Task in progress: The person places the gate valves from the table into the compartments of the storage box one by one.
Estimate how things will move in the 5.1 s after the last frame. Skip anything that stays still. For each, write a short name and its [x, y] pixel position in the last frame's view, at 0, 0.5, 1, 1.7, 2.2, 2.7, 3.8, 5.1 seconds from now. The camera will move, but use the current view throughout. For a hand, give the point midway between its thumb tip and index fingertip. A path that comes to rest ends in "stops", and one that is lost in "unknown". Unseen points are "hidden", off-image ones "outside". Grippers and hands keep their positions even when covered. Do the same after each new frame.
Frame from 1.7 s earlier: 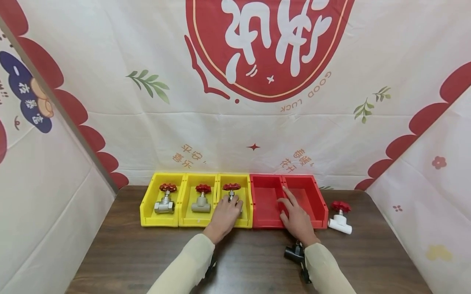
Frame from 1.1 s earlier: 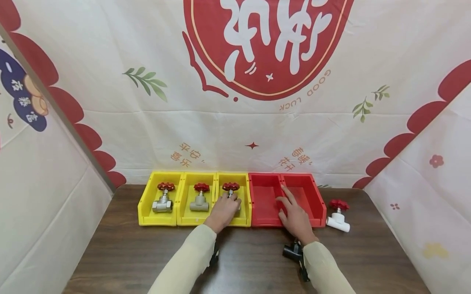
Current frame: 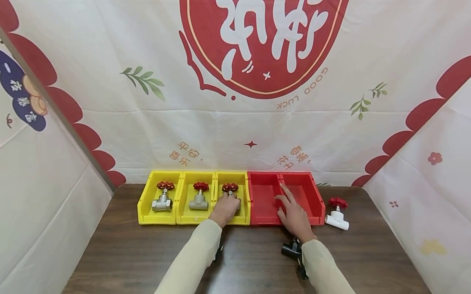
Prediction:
left hand: [244, 206] [244, 205] [247, 199] [231, 195] [206, 200] [202, 199] [196, 203] [196, 204]

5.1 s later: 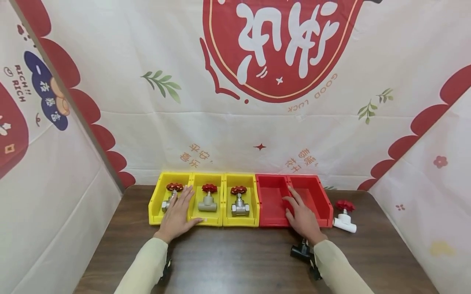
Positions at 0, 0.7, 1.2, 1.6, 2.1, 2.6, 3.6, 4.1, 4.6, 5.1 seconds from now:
right hand: [290, 205] [298, 209] [304, 229] [304, 242] [301, 254] stops

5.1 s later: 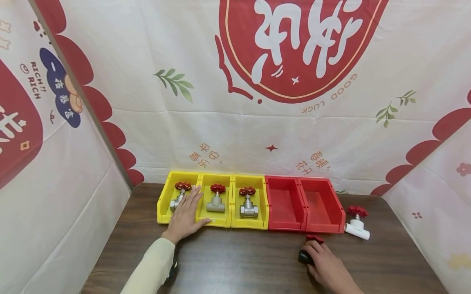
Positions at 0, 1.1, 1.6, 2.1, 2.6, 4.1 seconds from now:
black gate valve with red handwheel: [311, 251] [300, 233] [296, 225] [292, 213] [286, 204] [278, 205]
right hand: [311, 261] [301, 243] [297, 234] [292, 223] [286, 213] [280, 212]

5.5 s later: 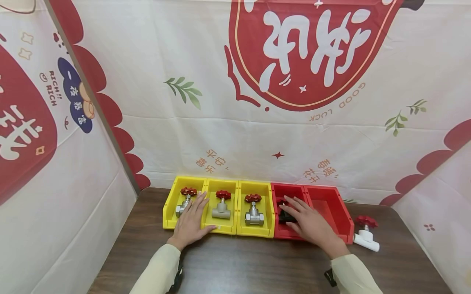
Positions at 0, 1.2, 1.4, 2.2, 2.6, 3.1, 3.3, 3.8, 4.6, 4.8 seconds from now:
right hand: [290, 217] [340, 222] [346, 225] [362, 230] [363, 235] [363, 239] stops

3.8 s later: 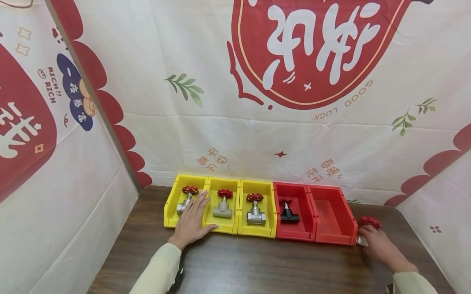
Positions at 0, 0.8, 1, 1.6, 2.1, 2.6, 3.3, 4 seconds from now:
white gate valve with red handwheel: [369, 234] [370, 235] [371, 236] [376, 227] [375, 217] [365, 213] [340, 209] [331, 215]
right hand: [368, 241] [367, 242] [368, 243] [373, 235] [370, 228] [362, 224] [339, 221] [331, 227]

